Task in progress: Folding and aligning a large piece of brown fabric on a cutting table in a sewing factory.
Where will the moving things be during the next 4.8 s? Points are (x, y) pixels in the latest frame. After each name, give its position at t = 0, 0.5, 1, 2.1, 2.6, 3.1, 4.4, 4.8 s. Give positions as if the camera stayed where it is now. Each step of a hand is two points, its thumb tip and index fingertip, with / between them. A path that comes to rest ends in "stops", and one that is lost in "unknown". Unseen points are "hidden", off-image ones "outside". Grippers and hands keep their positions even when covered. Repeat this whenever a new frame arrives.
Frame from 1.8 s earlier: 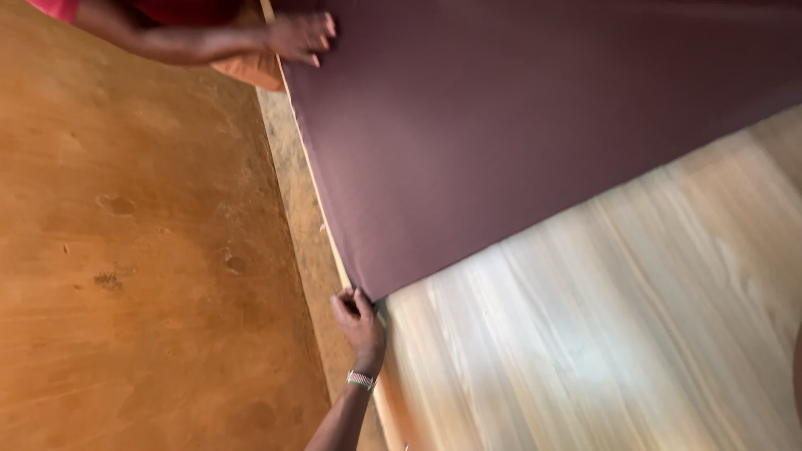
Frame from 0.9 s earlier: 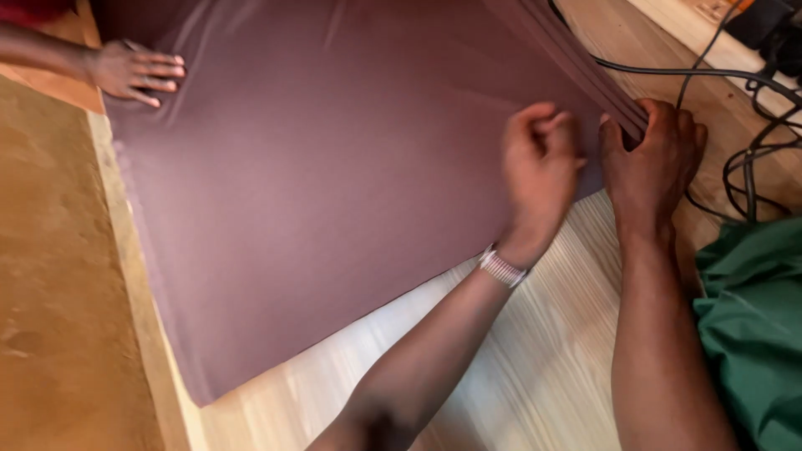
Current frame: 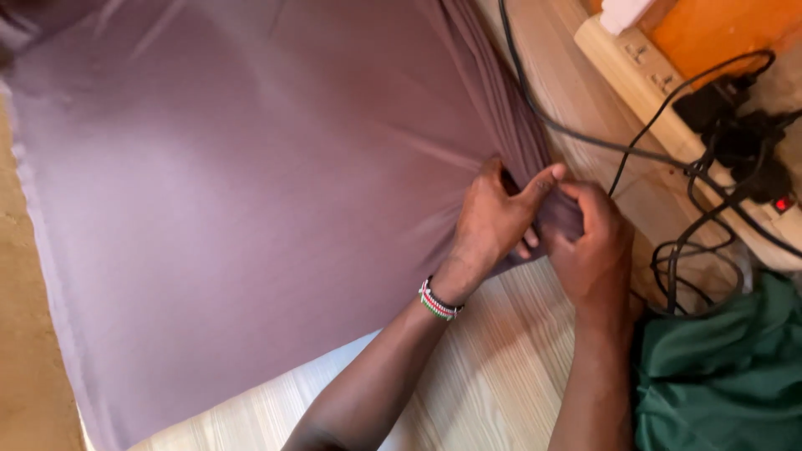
large purple-brown fabric: (257, 188) (266, 190) (248, 200) (276, 193) stops
left hand: (563, 175)/(525, 184) (556, 178)/(519, 194) (537, 190)/(513, 198) (529, 179)/(517, 196) (529, 175)/(515, 195) (523, 174)/(508, 195) stops
right hand: (544, 222)/(560, 192) (531, 264)/(528, 210) (543, 184)/(537, 177) (556, 183)/(556, 175) (558, 186)/(563, 172) (553, 183)/(560, 169) (545, 183)/(545, 177) (558, 184)/(559, 167)

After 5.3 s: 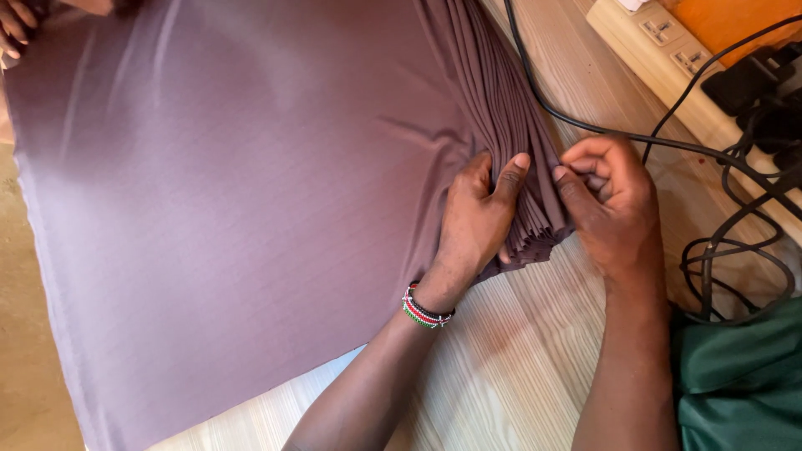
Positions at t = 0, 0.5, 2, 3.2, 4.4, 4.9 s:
large purple-brown fabric: (263, 190) (265, 190) (268, 196) (271, 199) (268, 207) (269, 195)
right hand: (564, 174)/(562, 163) (561, 175)/(559, 164) (560, 171)/(552, 166) (549, 177)/(548, 176) (551, 175)/(551, 175) (544, 183)/(546, 175)

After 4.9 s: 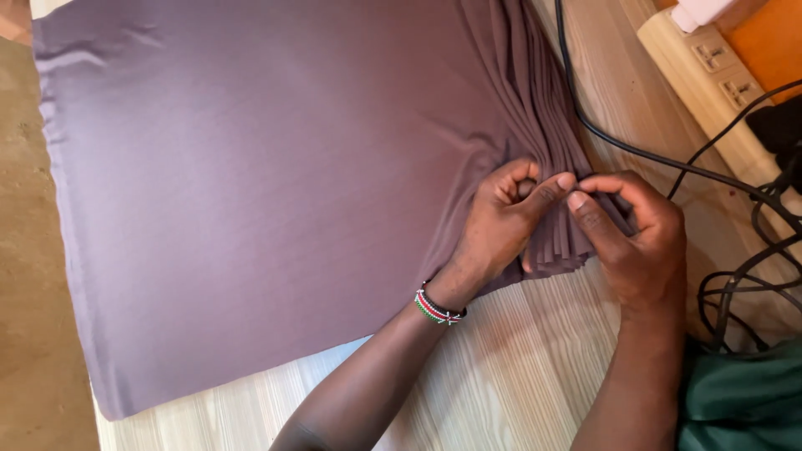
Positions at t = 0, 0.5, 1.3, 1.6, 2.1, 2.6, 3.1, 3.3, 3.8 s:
large purple-brown fabric: (301, 178) (299, 179) (293, 190) (294, 194) (298, 193) (295, 194) (298, 199) (300, 199) (306, 205)
right hand: (580, 196)/(581, 187) (595, 192)/(581, 182) (579, 198)/(581, 188) (590, 188)/(589, 190) (599, 189)/(597, 181) (601, 189)/(609, 176) (604, 189)/(597, 195) (605, 188)/(609, 175) (601, 194)/(596, 188)

